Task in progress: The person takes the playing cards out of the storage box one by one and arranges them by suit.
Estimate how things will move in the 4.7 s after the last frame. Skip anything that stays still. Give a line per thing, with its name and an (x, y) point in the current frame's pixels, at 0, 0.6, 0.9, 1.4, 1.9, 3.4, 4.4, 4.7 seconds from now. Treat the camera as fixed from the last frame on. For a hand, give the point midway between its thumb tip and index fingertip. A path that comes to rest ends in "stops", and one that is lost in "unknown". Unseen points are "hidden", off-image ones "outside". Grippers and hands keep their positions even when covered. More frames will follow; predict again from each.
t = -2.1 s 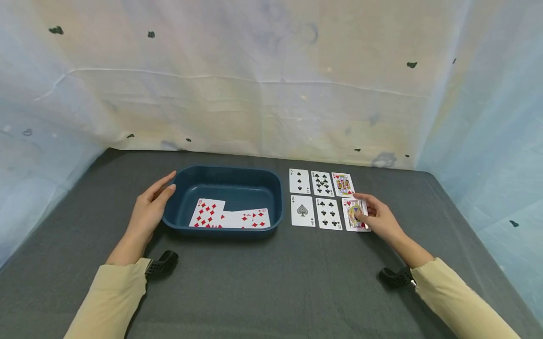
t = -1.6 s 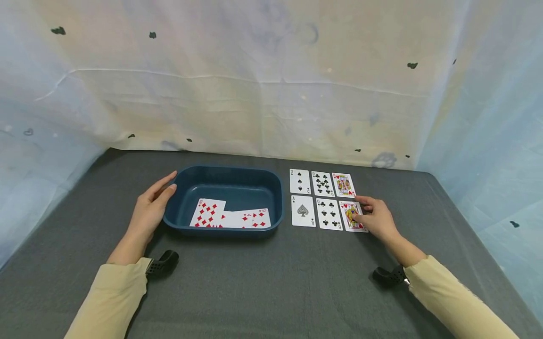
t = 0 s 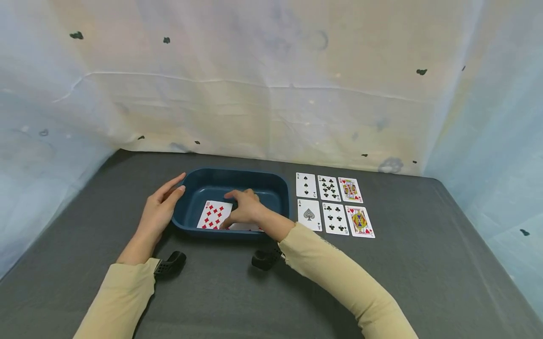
queen of hearts card: hidden (221, 221) (226, 220) (226, 222) (229, 218) (250, 187) (348, 224) (364, 240)
right hand: (218, 212) (222, 216) (220, 216) (223, 214) (225, 214) (255, 178) (349, 217) (362, 230)

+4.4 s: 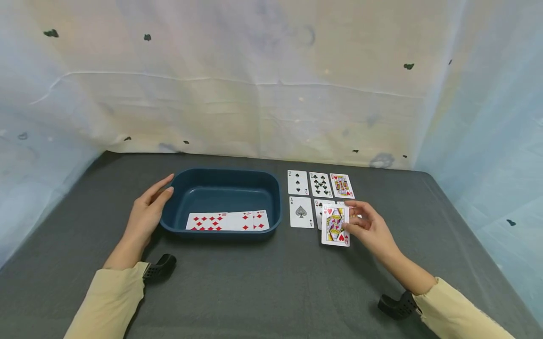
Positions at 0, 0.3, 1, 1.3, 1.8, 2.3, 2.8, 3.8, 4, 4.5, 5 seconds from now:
queen of hearts card: (335, 225) (352, 240) (363, 255) (363, 256) (361, 254) (361, 254) (361, 254) (361, 254) (361, 254) (361, 254) hidden
ten of diamonds card: (206, 221) (206, 221) (206, 221) (206, 221) (206, 221) (206, 221) (206, 221) (210, 222) (211, 218) (224, 200) (274, 185)
right hand: (341, 214) (354, 227) (363, 243) (363, 245) (336, 216) (283, 195) (230, 202) (211, 219) (215, 219) (223, 191) (268, 177)

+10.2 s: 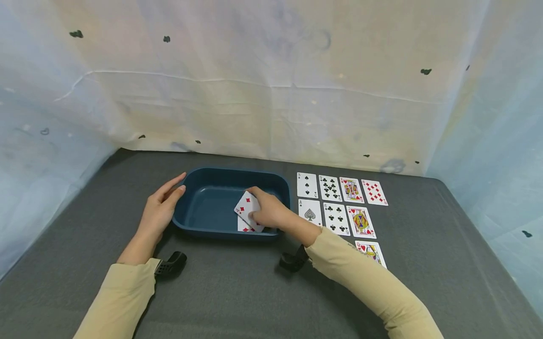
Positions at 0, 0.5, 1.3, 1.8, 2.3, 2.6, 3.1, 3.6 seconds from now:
four of diamonds card: (250, 211) (249, 202) (305, 188) (355, 204) (385, 215) (390, 222) stops
right hand: (242, 203) (241, 189) (301, 176) (351, 192) (381, 201) (385, 209) (381, 214) unknown

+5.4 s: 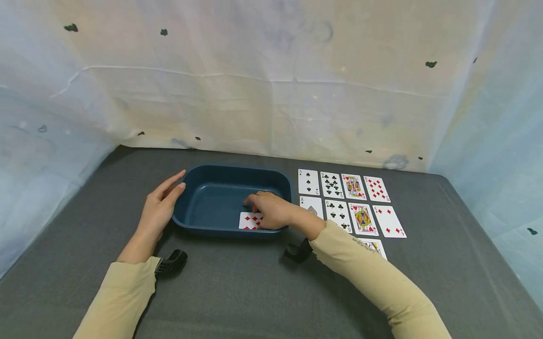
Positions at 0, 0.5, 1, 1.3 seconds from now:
nine of diamonds card: (257, 221) (254, 212) (258, 195) hidden
right hand: (246, 215) (241, 205) (250, 182) unknown

